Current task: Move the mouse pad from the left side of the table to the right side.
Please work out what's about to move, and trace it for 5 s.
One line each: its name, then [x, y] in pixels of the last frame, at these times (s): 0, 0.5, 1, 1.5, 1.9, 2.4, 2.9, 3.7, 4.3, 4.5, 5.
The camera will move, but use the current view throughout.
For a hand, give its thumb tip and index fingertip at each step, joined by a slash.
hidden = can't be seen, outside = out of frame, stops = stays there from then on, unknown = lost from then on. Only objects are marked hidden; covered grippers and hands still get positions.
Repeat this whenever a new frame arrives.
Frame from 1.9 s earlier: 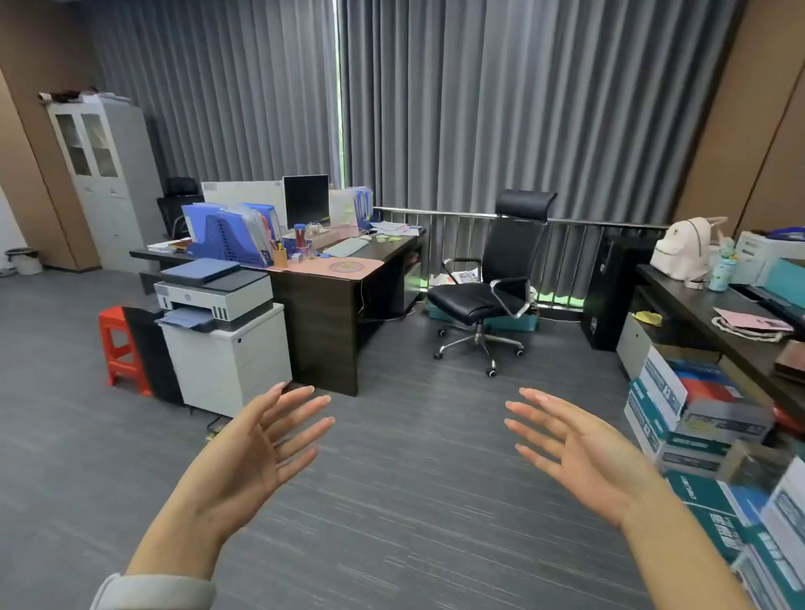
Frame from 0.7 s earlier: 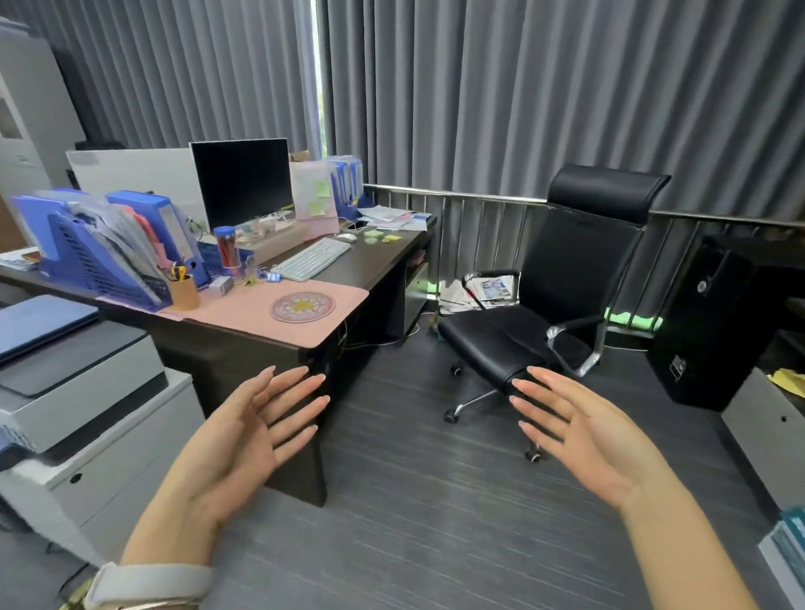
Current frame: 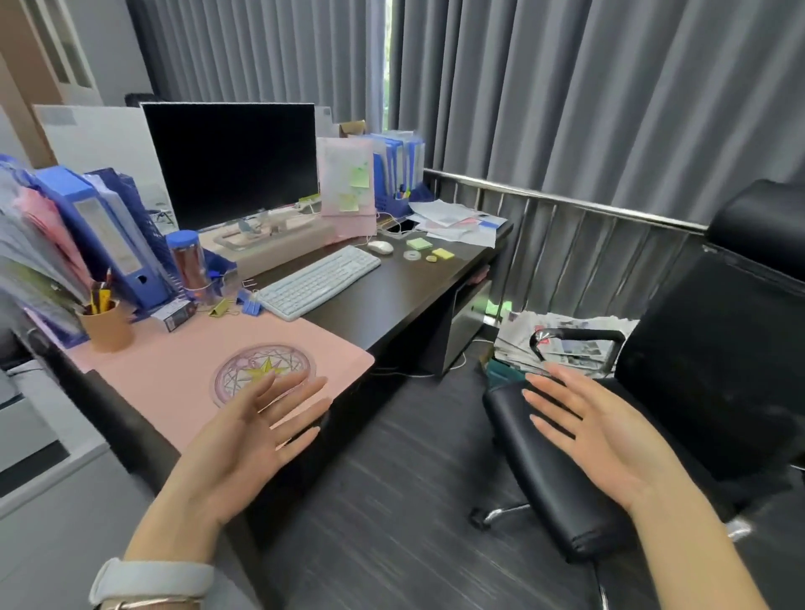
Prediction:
round pink mouse pad with star: [263, 374] [263, 374] [263, 374] [263, 374] [277, 370] [338, 307] [422, 262] [426, 245] [424, 247] [423, 255] [423, 255]
clear tape roll: [411, 255] [411, 255] [411, 255] [411, 255] [411, 255] [411, 255] [411, 255] hidden hidden hidden [412, 239]
left hand: [279, 372]/[314, 369] [242, 295]/[261, 295] [220, 349]/[230, 347] [219, 382]/[229, 375] [230, 389]/[226, 393] [297, 303]/[293, 308] [391, 257]/[389, 259] [401, 244]/[398, 246] [416, 255]/[403, 242] [419, 253]/[401, 240] [403, 263]/[395, 262]
right hand: [556, 369]/[539, 361] [387, 271]/[378, 272] [299, 306]/[295, 312] [292, 337]/[289, 340] [295, 340]/[293, 340] [360, 285]/[358, 285] [444, 248]/[441, 249] [438, 231]/[437, 234] [432, 237]/[429, 242] stops

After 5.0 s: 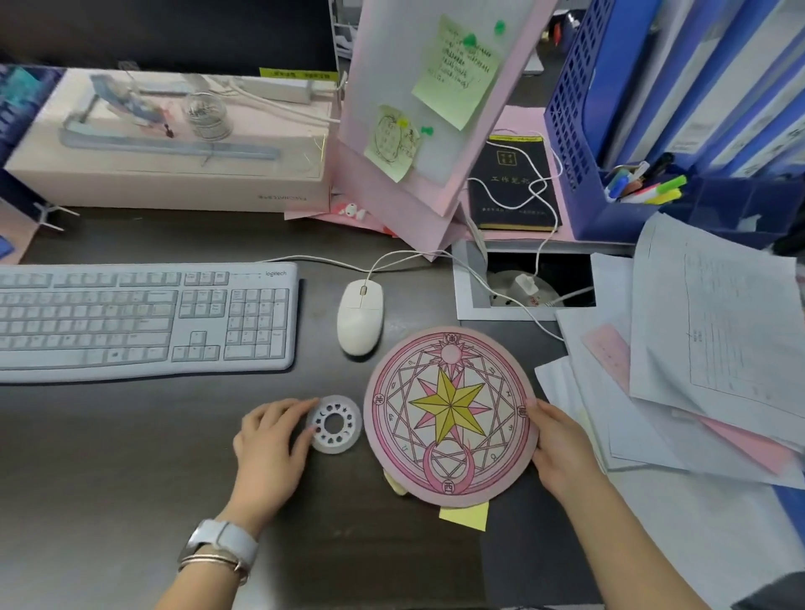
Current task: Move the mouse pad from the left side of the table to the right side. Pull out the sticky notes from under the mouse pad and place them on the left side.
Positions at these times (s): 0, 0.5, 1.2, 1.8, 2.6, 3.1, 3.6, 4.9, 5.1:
round pink mouse pad with star: [450, 414] [448, 414] [448, 411] [411, 396] [402, 392] [405, 399] [432, 420] [439, 441] [439, 441]
clear tape roll: [333, 424] [254, 418] stops
beige oval eraser: [395, 484] [395, 484] [289, 461] [282, 458] stops
green sticky note pad: [478, 379] [478, 379] [478, 379] [478, 379] [500, 442] [473, 474] [564, 417] [214, 435] [180, 457]
yellow sticky note pad: [465, 516] [465, 516] [465, 516] [465, 516] [465, 516] [502, 481] [539, 444] [231, 469] [188, 497]
left hand: [313, 422]/[314, 397] [428, 512]/[392, 426] [305, 475]/[276, 441] [466, 407]/[464, 412] [432, 397]/[433, 412] [458, 404]/[448, 411] [464, 441]/[446, 423] [200, 431]/[192, 418] [170, 447]/[166, 436]
right hand: [525, 401]/[513, 396] [515, 414]/[510, 404] [515, 435]/[515, 423] [473, 432]/[460, 429] [494, 433]/[506, 446] [452, 477]/[484, 479] [560, 411]/[556, 405] [418, 388]/[417, 371] [449, 395]/[453, 372]

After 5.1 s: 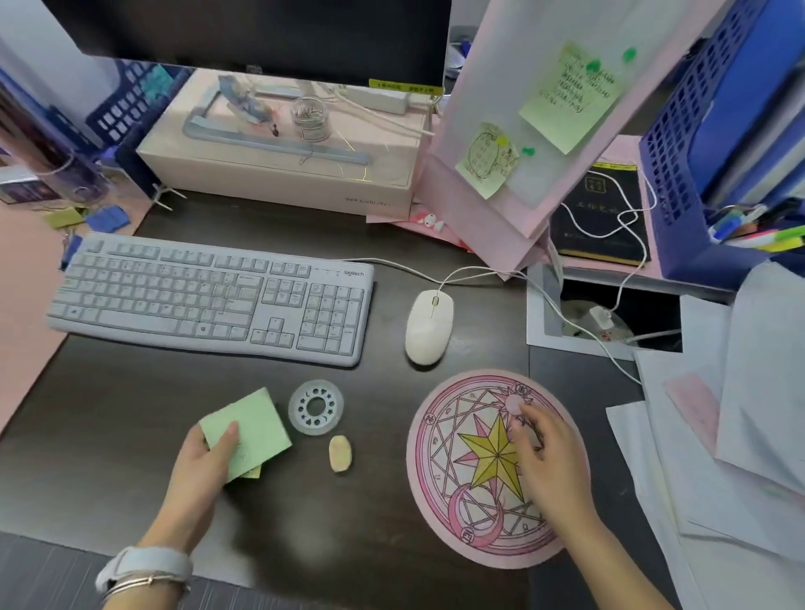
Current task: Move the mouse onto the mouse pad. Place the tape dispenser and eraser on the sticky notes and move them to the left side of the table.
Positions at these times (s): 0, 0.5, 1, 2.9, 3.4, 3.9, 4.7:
white wired mouse: [429, 327] [429, 327] [429, 327] hidden [496, 463] stops
yellow sticky note pad: [250, 473] [230, 465] stops
left hand: [240, 423]/[236, 411] [504, 440]/[481, 410] [491, 530]/[449, 440] unknown
right hand: [514, 421]/[518, 398] [503, 422]/[516, 379] [507, 504]/[537, 451] unknown

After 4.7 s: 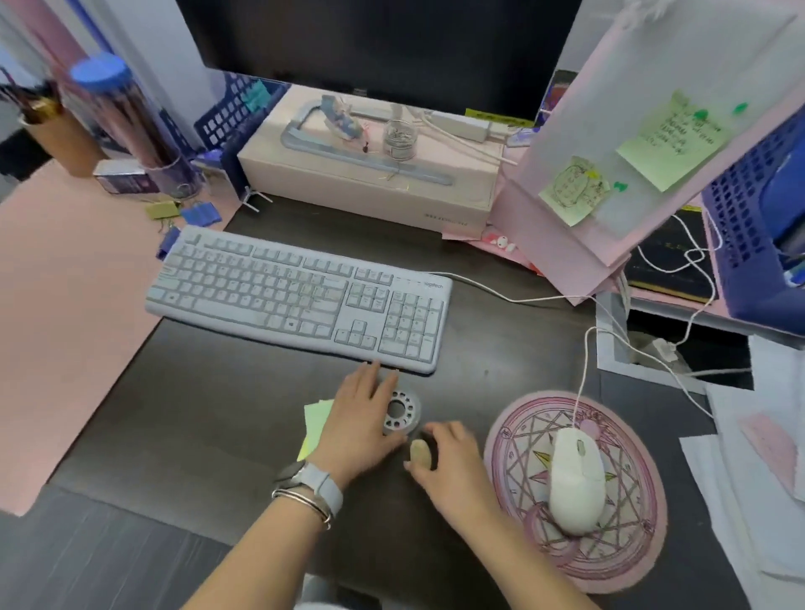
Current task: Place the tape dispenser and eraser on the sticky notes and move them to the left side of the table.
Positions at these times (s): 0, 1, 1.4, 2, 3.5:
clear tape roll: [400, 410] [320, 420] [333, 425] [327, 428] outside
beige oval eraser: [420, 453] [336, 422] [337, 422] [333, 433] outside
green sticky note pad: [317, 419] [317, 419] [340, 432] [337, 438] outside
yellow sticky note pad: [306, 449] [330, 462] [340, 468] [338, 476] outside
left hand: [409, 429]/[394, 366] [311, 420]/[298, 377] [319, 417]/[315, 412] [329, 419]/[315, 424] outside
right hand: [407, 448]/[417, 414] [320, 422]/[328, 388] [348, 410]/[368, 409] [326, 427]/[330, 444] outside

